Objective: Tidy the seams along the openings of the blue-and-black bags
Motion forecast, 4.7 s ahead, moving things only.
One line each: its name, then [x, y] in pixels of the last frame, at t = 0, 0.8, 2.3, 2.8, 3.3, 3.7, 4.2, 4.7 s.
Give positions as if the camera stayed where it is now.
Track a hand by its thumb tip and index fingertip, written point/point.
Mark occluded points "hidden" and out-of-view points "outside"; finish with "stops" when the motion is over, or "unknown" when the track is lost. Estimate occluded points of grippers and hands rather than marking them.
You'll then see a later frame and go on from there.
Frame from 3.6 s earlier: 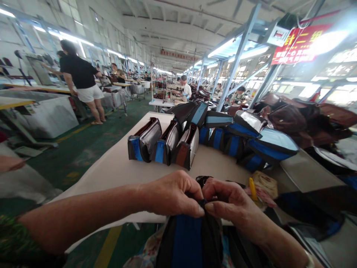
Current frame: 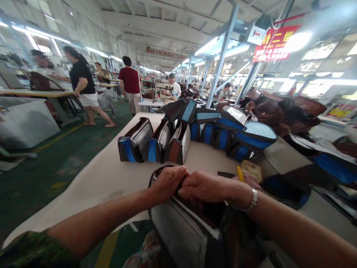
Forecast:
black bag with gray panels and brown and blue stripes: [187, 220] [188, 220] [186, 222] [199, 221] [209, 221] [170, 219] [166, 225] [170, 225]
left hand: [188, 171]/[189, 182] [201, 216]/[199, 205] [204, 204]/[201, 212] [202, 217]/[204, 222] [203, 199]/[199, 199] [172, 201]/[179, 194] [186, 217]/[181, 210] [184, 212]/[183, 212]
right hand: [181, 191]/[188, 201] [205, 214]/[211, 208] [212, 211]/[204, 214] [223, 197]/[222, 206] [213, 192]/[217, 197] [191, 208]/[200, 204] [190, 201]/[198, 212] [188, 213]/[194, 210]

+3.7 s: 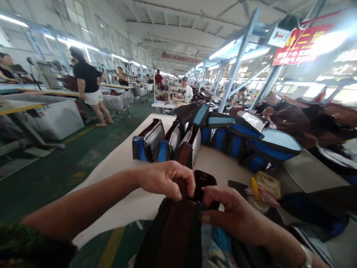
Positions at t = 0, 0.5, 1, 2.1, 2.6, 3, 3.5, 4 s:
black bag with gray panels and brown and blue stripes: [181, 227] [178, 232] [181, 233] [181, 237] [184, 243] [184, 244] [183, 242] [186, 235]
left hand: [184, 208]/[191, 202] [199, 227]/[192, 219] [196, 222]/[194, 221] [201, 218]/[187, 224] [197, 223]/[193, 230] [195, 224]/[194, 230] [204, 225]/[188, 224] [204, 205]/[193, 217]
right hand: [203, 218]/[213, 215] [203, 211]/[211, 224] [200, 223]/[206, 220] [211, 228]/[201, 231] [209, 211]/[211, 228] [207, 224]/[217, 232] [211, 206]/[215, 226] [211, 210]/[221, 226]

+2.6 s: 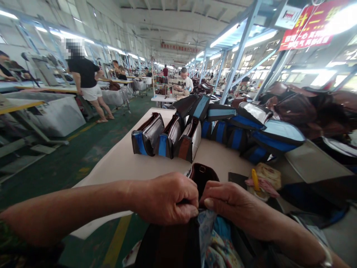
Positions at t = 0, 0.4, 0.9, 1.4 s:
black bag with gray panels and brown and blue stripes: [180, 232] [180, 233] [179, 231] [181, 224]
left hand: [193, 213]/[189, 219] [191, 214]/[190, 219] [200, 215]/[184, 215] [200, 196]/[189, 207]
right hand: [205, 201]/[207, 218] [204, 214]/[213, 222] [207, 197]/[211, 215] [207, 200]/[217, 215]

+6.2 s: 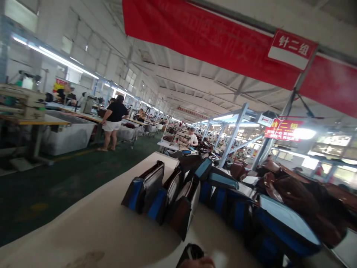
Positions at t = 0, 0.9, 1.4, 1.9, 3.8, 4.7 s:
black bag with blue stripe and light-blue and silver panels: hidden [178, 264] outside outside outside outside

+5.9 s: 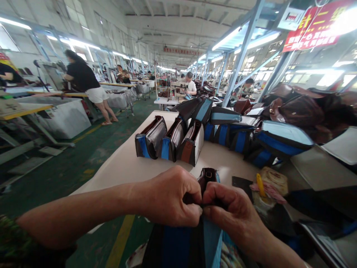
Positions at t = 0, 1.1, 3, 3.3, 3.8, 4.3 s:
black bag with blue stripe and light-blue and silver panels: [187, 232] [194, 234] [190, 221] [192, 217] [196, 218] [188, 224]
left hand: [192, 211]/[191, 215] [209, 213]/[201, 221] [194, 206]/[179, 207] [195, 162]/[190, 169] [199, 155]/[202, 175] [222, 222]/[215, 205]
right hand: [206, 210]/[207, 213] [234, 200]/[222, 195] [225, 210]/[222, 196] [236, 211]/[242, 213] [222, 172]/[225, 192] [222, 224]/[219, 200]

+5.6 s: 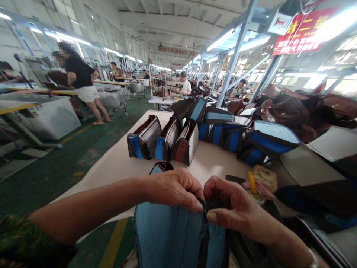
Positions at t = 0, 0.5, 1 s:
left hand: [205, 215]/[199, 213] [205, 221]/[198, 215] [208, 224]/[200, 215]

